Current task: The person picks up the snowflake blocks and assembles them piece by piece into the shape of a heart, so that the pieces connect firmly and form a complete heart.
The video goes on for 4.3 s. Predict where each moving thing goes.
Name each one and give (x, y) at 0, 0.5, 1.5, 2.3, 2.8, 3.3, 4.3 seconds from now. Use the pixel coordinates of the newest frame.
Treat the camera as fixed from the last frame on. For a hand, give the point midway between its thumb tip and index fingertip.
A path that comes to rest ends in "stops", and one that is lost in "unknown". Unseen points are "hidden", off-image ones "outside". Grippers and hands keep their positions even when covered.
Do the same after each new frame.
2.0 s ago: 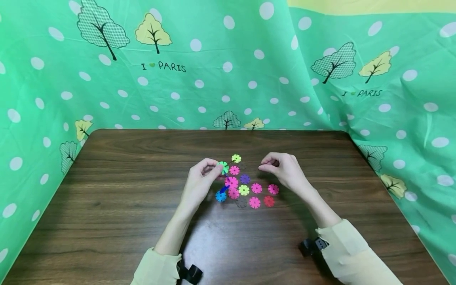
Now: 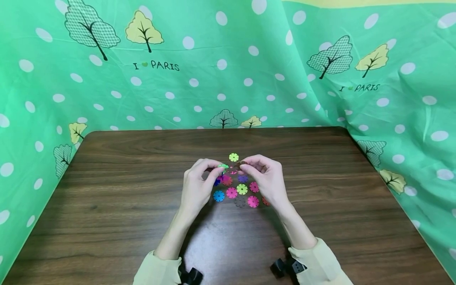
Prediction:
green, blue and pink snowflake block assembly: (224, 174) (225, 178) (228, 193) (224, 190) stops
brown snowflake block: (237, 165) (237, 163) (234, 169) (226, 166) stops
right hand: (248, 165) (249, 162) (242, 168) (246, 166) (246, 169) (245, 176) (249, 177)

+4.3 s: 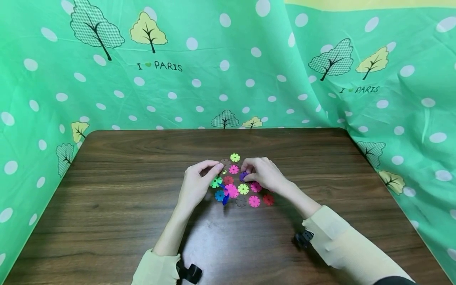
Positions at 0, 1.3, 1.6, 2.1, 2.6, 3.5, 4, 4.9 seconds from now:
purple snowflake block: (244, 176) (239, 163) (236, 165) stops
right hand: (250, 177) (249, 163) (246, 165) (245, 167) stops

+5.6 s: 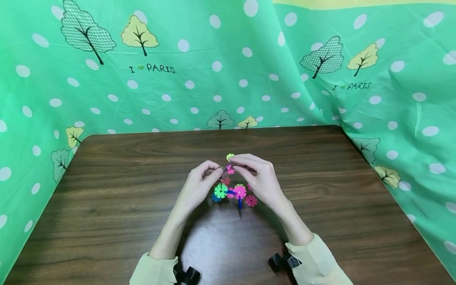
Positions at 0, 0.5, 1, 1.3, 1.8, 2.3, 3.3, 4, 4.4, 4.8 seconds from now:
green, blue and pink snowflake block assembly: (230, 192) (221, 187) (219, 184) (219, 184) (219, 185) stops
brown snowflake block: (224, 173) (215, 169) (212, 167) (212, 167) (213, 167) (214, 169) (216, 167) stops
purple snowflake block: (228, 166) (218, 160) (215, 157) (216, 157) (217, 158) (219, 159) (222, 162) (224, 165) stops
pink snowflake block: (250, 187) (250, 187) (250, 187) (250, 187) (250, 187) (252, 184) (240, 161) (236, 163) stops
left hand: (229, 172) (219, 165) (215, 163) (215, 163) (217, 163) (218, 165) (222, 166) stops
right hand: (239, 165) (247, 163) (252, 170) (252, 176) (255, 185) (258, 187) (249, 160) (244, 162) stops

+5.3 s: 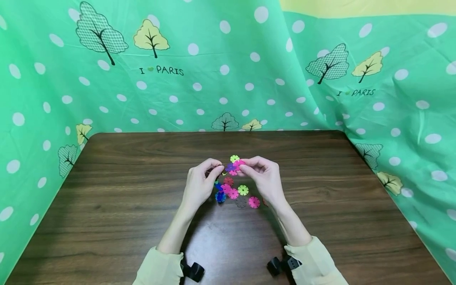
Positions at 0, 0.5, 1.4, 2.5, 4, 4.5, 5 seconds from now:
green, blue and pink snowflake block assembly: (220, 188) (231, 192) (232, 202) (225, 195) (221, 192) (222, 192) (223, 195)
brown snowflake block: (223, 170) (228, 173) (221, 187) (207, 183) (204, 179) (205, 179) (208, 181)
purple snowflake block: (230, 168) (233, 168) (226, 177) (210, 173) (206, 170) (208, 171) (211, 172)
pink snowflake block: (239, 165) (241, 164) (230, 170) (213, 164) (208, 161) (210, 163) (213, 164)
yellow snowflake block: (243, 190) (243, 190) (243, 190) (243, 190) (243, 190) (244, 187) (242, 169)
left hand: (230, 167) (233, 169) (235, 170) (217, 167) (213, 163) (214, 164) (218, 166)
right hand: (247, 165) (249, 160) (241, 168) (250, 165) (249, 191) (250, 188) (248, 169)

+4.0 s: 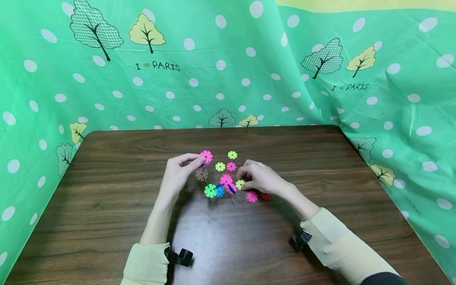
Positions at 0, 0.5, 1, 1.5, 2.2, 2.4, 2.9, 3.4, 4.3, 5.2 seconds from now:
green, blue and pink snowflake block assembly: (219, 187) (220, 187) (221, 189) (222, 192) (218, 187) (216, 185) (216, 187) (217, 190) (222, 194) (227, 195)
brown snowflake block: (202, 174) (203, 175) (206, 176) (208, 179) hidden hidden hidden hidden hidden (211, 183)
purple snowflake block: (204, 165) (206, 166) (209, 168) (213, 170) (216, 171) (217, 171) (219, 172) (220, 172) (222, 171) (213, 172)
pink snowflake block: (206, 157) (207, 158) (211, 159) (218, 162) (223, 163) (224, 164) (226, 165) (226, 165) (227, 164) (217, 163)
yellow snowflake block: (240, 184) (241, 182) (240, 164) (236, 155) (237, 158) (235, 159) (233, 160) (233, 159) (233, 157) (219, 154)
left hand: (211, 158) (212, 159) (216, 161) (223, 163) (227, 163) (228, 164) (230, 165) (230, 165) (232, 164) (221, 161)
right hand: (246, 186) (247, 183) (246, 164) (244, 156) (243, 158) (242, 159) (240, 160) (239, 159) stops

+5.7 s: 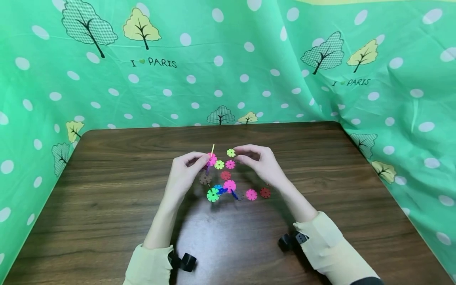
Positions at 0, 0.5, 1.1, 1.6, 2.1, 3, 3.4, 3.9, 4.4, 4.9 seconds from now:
green, blue and pink snowflake block assembly: (222, 191) (216, 187) (214, 187) (215, 188) (213, 190) (212, 189) (211, 188) (209, 189) (208, 193) (212, 196)
purple snowflake block: (208, 169) (202, 166) (200, 165) (201, 167) (202, 168) (211, 171) (214, 173) (215, 174) (216, 176) (217, 178)
pink snowflake block: (211, 160) (205, 157) (203, 157) (205, 158) (208, 160) (217, 164) (220, 166) (222, 168) stops
yellow snowflake block: (212, 150) (207, 147) (204, 147) (205, 148) (210, 151) (223, 157) (227, 160) (228, 162) stops
left hand: (216, 157) (210, 155) (206, 155) (208, 155) (212, 157) (224, 163) (228, 165) stops

